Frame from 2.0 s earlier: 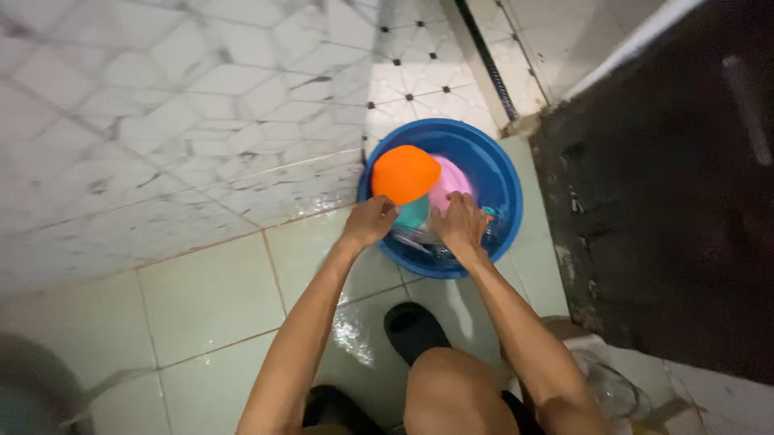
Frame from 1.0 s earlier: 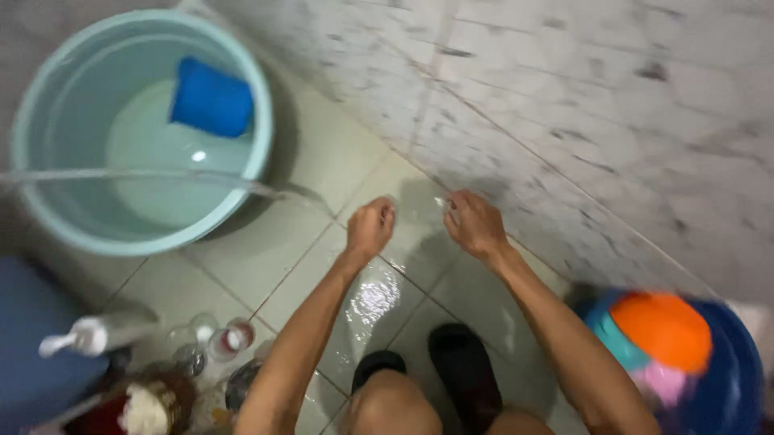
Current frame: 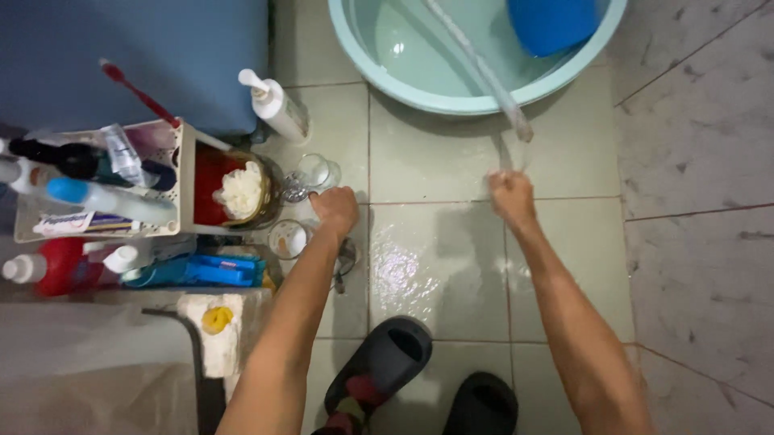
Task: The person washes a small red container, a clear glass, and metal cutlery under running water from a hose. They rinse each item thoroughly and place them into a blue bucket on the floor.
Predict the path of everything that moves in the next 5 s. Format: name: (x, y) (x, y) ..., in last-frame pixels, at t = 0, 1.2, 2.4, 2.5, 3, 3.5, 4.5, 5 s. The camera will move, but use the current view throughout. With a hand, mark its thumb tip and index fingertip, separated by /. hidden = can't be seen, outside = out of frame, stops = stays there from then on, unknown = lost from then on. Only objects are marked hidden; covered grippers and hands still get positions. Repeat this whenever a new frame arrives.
small cup with red and white pattern: hidden (495, 186) (487, 192) (483, 188) (481, 194) (501, 180) (495, 183) (489, 189)
left hand: (344, 201)/(346, 205) (454, 199)/(452, 170) (483, 163)/(495, 193) (482, 160)/(494, 191) (484, 165)/(490, 180) (492, 164)/(502, 178) (485, 161)/(495, 190) (490, 167)/(496, 191)
right hand: (494, 175)/(493, 182) (518, 163)/(501, 175) (486, 186)/(499, 191) (489, 201)/(502, 206) (486, 196)/(498, 199) (491, 173)/(513, 182) (490, 196)/(498, 194) (494, 204)/(501, 207)

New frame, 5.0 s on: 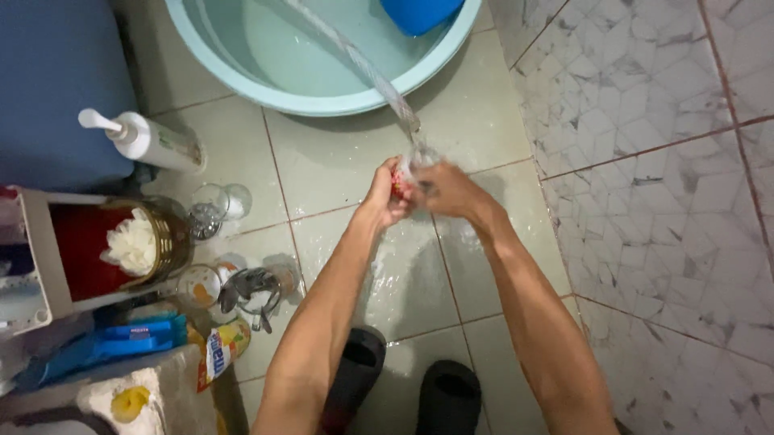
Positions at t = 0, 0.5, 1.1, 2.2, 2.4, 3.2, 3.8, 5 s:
small cup with red and white pattern: (408, 176) (422, 169) (403, 164) (405, 169) (408, 170) (406, 163) (427, 179) outside
left hand: (400, 156)/(412, 179) (439, 175)/(421, 148) (410, 161)/(393, 148) (394, 141)/(410, 181) (389, 152)/(402, 154) (419, 159)/(396, 150) (415, 164)/(419, 182) outside
right hand: (408, 197)/(416, 199) (428, 138)/(417, 147) (420, 144)/(415, 164) (418, 202)/(420, 200) (402, 175)/(422, 182) (420, 132)/(417, 143) (444, 151)/(452, 156) outside

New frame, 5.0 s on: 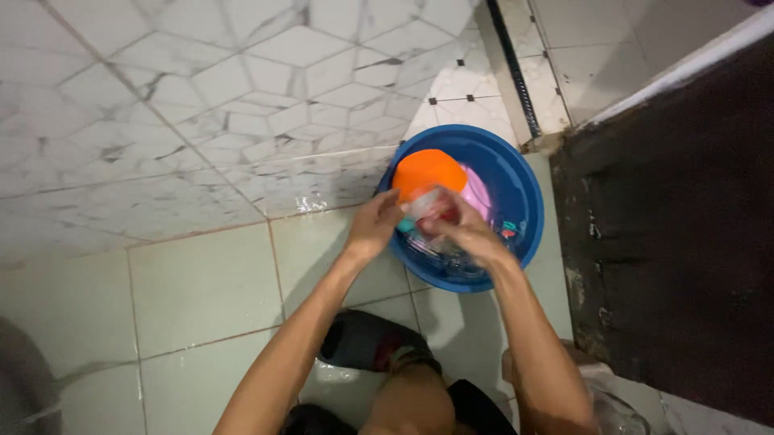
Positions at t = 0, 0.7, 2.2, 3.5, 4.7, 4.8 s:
small cup with red and white pattern: (432, 211) (505, 189) hidden hidden hidden hidden
clear drinking glass: outside outside outside (109, 370) (103, 371) (114, 378)
left hand: (406, 206)/(399, 191) (382, 202)/(381, 196) (164, 332)/(163, 323) (54, 412)/(26, 426) (43, 413)/(74, 382) (48, 413)/(75, 385)
right hand: (418, 223)/(435, 188) (490, 197)/(520, 180) (243, 258)/(243, 253) (111, 400)/(91, 365) (73, 411)/(53, 413) (74, 413)/(67, 412)

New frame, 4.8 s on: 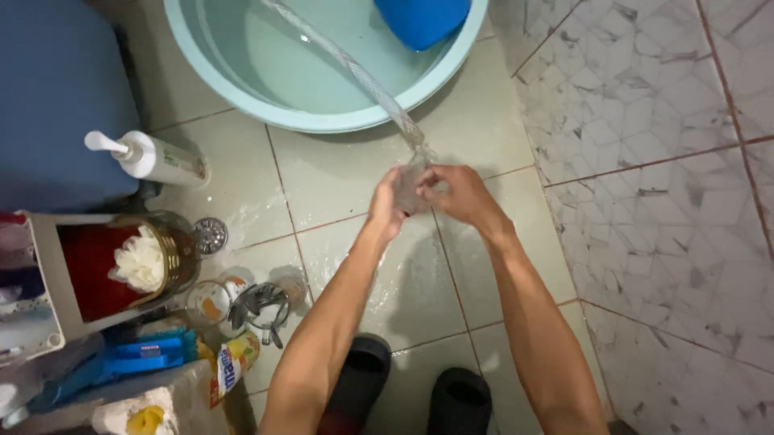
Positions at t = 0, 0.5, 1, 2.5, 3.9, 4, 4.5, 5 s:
clear drinking glass: (414, 186) (411, 182) (415, 184) (413, 178) (411, 173) (410, 177) (425, 165) (412, 191)
left hand: (402, 159)/(415, 164) (389, 163)/(416, 176) (393, 164)/(403, 179) (403, 160)/(413, 174) (396, 153)/(416, 172) (394, 167)/(406, 197) (392, 176)/(397, 173) (392, 163)/(403, 160)
right hand: (417, 195)/(417, 188) (406, 190)/(397, 186) (409, 195)/(397, 180) (425, 200)/(400, 197) (422, 155)/(420, 153) (405, 158)/(407, 160) (403, 181)/(442, 133) (396, 177)/(431, 156)

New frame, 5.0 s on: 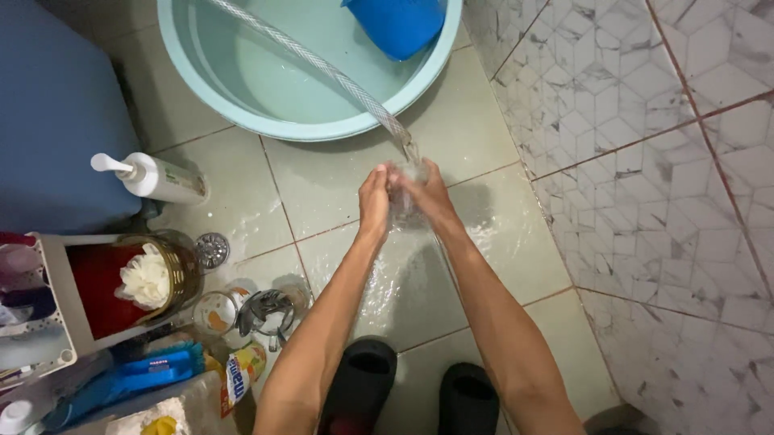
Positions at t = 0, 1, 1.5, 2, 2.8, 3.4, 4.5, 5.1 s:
clear drinking glass: (405, 187) (565, 255) (662, 424) outside outside hidden hidden hidden
left hand: (384, 165)/(394, 162) (563, 217)/(563, 240) (704, 382)/(641, 374) outside outside outside (457, 234)/(457, 235) (255, 258)/(245, 258)
right hand: (389, 177)/(421, 156) (591, 245)/(586, 249) (728, 429)/(684, 402) outside outside outside (529, 252)/(523, 226) (436, 158)/(426, 172)

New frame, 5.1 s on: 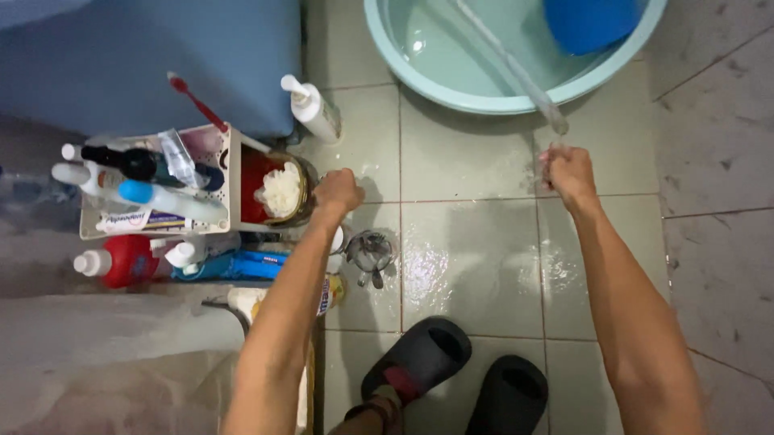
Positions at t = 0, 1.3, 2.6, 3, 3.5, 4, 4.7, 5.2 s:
glass mug with orange print: (335, 240) (353, 192) (548, 161) (537, 172) (547, 179) (536, 176) (528, 179) (515, 171)
left hand: (358, 190)/(349, 188) (344, 169)/(346, 172) (479, 163)/(484, 158) (480, 159)/(488, 154) (486, 160)/(493, 152) (511, 154)/(505, 152) (501, 155)/(524, 186) (492, 168)/(512, 193)
right hand: (555, 148)/(538, 160) (470, 199)/(460, 194) (518, 177)/(562, 160) (532, 179)/(558, 166) (583, 168)/(548, 192) (529, 162)/(534, 171) (532, 136)/(524, 162) (519, 178)/(522, 178)

